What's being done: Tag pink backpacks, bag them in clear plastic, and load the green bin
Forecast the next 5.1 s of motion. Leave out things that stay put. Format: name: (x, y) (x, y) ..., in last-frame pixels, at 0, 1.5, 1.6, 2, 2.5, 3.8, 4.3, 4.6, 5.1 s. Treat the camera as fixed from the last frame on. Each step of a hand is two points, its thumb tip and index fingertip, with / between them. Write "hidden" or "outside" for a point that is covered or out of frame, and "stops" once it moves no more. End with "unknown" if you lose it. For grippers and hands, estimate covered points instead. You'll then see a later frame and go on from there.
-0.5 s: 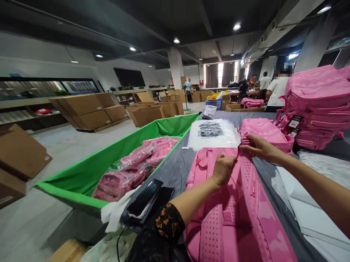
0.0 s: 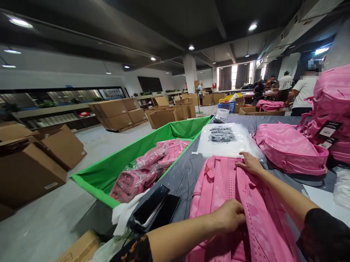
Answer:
pink backpack: (238, 211) (234, 201) (226, 202) (237, 219) (241, 215) (235, 201) (231, 200) (236, 200) (246, 201)
right hand: (234, 162)/(237, 156) (233, 187)/(237, 184) (234, 180)/(237, 177) (239, 174)/(238, 173) (252, 173)/(248, 167) (222, 162)/(222, 161) unknown

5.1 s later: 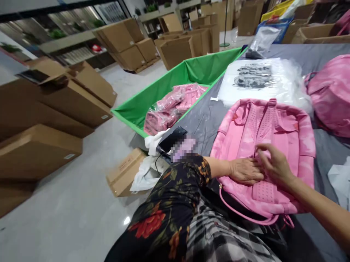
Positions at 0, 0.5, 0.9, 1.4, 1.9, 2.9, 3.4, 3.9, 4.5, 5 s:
pink backpack: (264, 156) (256, 163) (254, 154) stops
clear plastic bag: (260, 82) (260, 82) (260, 82) (260, 82) (260, 82) (257, 88) (257, 85) (255, 86) (264, 88) (273, 89)
left hand: (256, 182)/(256, 183) (259, 166)/(261, 150) (262, 189)/(259, 164) (272, 140)/(270, 126) (265, 139)/(268, 124) (267, 138)/(269, 125) (268, 138)/(269, 124) (268, 136)/(269, 123) (268, 137)/(269, 123) (285, 135)/(276, 120)
right hand: (255, 152)/(250, 149) (242, 192)/(239, 193) (260, 143)/(252, 133) (276, 108)/(269, 108) unknown

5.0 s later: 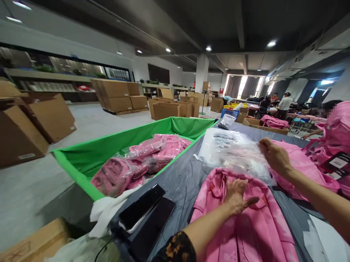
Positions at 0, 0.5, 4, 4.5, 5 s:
pink backpack: (241, 220) (241, 220) hidden hidden (237, 195)
clear plastic bag: (241, 156) (230, 185) hidden hidden (243, 228)
left hand: (259, 197)/(248, 181) (239, 224)/(231, 239) unknown
right hand: (252, 147)/(253, 150) (256, 166)/(253, 167) unknown

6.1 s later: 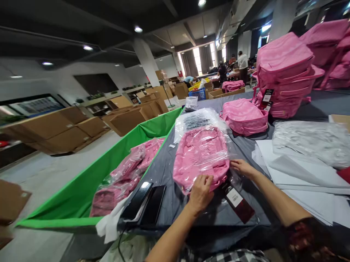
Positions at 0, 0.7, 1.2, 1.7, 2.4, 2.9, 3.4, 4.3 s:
pink backpack: (202, 158) (196, 168) stops
clear plastic bag: (203, 162) (198, 172) stops
white tissue paper sheet: hidden (310, 196) (305, 199) (301, 242) (239, 242) (239, 217) (226, 216) (213, 216)
black hang tag with barcode: (238, 202) (238, 202) (219, 233) (217, 230) (213, 244) (210, 256) (234, 233) (224, 234)
left hand: (207, 188)/(214, 177) (187, 215)/(192, 198) (217, 225)/(223, 223) (298, 249)/(287, 229) (221, 211)/(214, 205) (207, 215)/(214, 219) (229, 221)/(227, 220) (209, 208)/(204, 205)

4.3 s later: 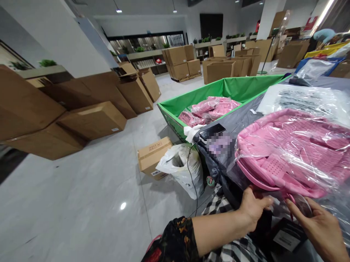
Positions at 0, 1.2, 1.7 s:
white tissue paper sheet: (284, 211) (279, 197) (271, 202)
black hang tag with barcode: (287, 238) (278, 225) (269, 224)
left hand: (280, 199)/(267, 189) (277, 192)/(269, 190) (279, 192)/(273, 189)

